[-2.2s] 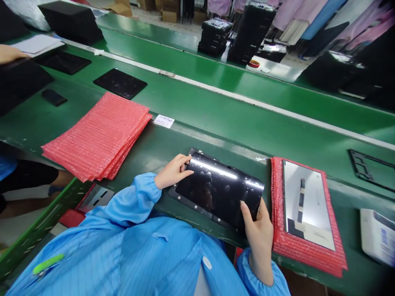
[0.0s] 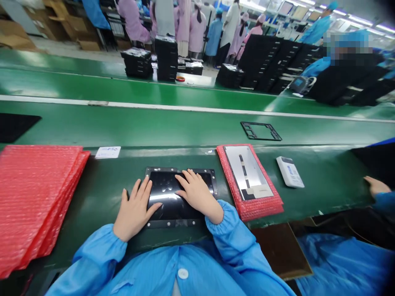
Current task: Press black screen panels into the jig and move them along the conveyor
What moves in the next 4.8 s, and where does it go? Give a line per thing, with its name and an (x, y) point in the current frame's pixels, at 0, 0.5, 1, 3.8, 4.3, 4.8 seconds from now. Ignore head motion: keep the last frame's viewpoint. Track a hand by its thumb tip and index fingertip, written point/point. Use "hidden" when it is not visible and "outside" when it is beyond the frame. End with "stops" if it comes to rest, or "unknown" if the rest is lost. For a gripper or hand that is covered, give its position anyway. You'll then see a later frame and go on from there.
black screen panel: (176, 196) (175, 198) (166, 180) (93, 137) stops
black screen panel with silver back: (248, 172) (248, 172) (248, 172) (248, 172) (228, 181) (194, 197)
left hand: (158, 202)/(152, 181) (154, 186)/(158, 176) (128, 180)/(130, 166) (165, 178)/(162, 165) (165, 177)/(161, 163) (148, 194)/(160, 184)
right hand: (178, 191)/(178, 176) (193, 176)/(193, 168) (208, 198)/(204, 184) unknown

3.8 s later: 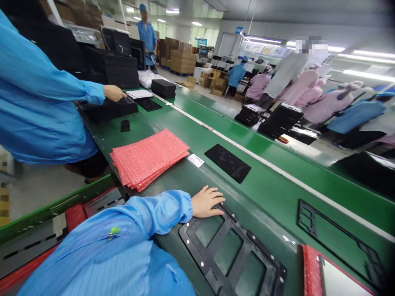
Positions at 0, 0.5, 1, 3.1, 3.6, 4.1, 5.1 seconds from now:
black screen panel with silver back: (346, 282) (305, 279) (263, 275) (279, 240) (328, 266) (258, 255) (234, 256)
black plastic frame: (339, 243) (339, 243) (339, 243) (256, 191) (241, 253) hidden hidden
left hand: (224, 215)/(227, 200) (224, 214)/(228, 198) (229, 222)/(237, 222) (227, 171)/(231, 168) (211, 210)/(212, 203) (223, 200)/(230, 211) (211, 218)/(214, 205)

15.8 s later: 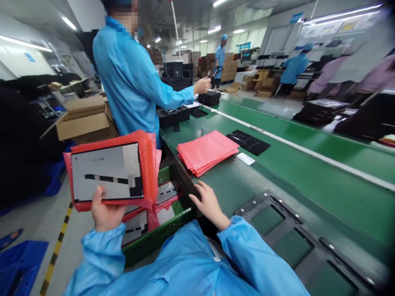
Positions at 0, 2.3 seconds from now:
stack of panels in red bubble wrap: (111, 173) (370, 281)
left hand: (103, 185)/(108, 182) (345, 184)/(346, 206)
right hand: (191, 194)/(193, 185) outside

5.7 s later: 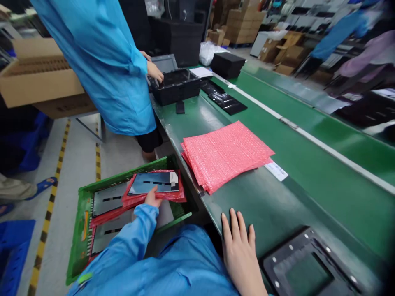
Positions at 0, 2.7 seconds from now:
left hand: (158, 182)/(161, 181) outside/(380, 199)

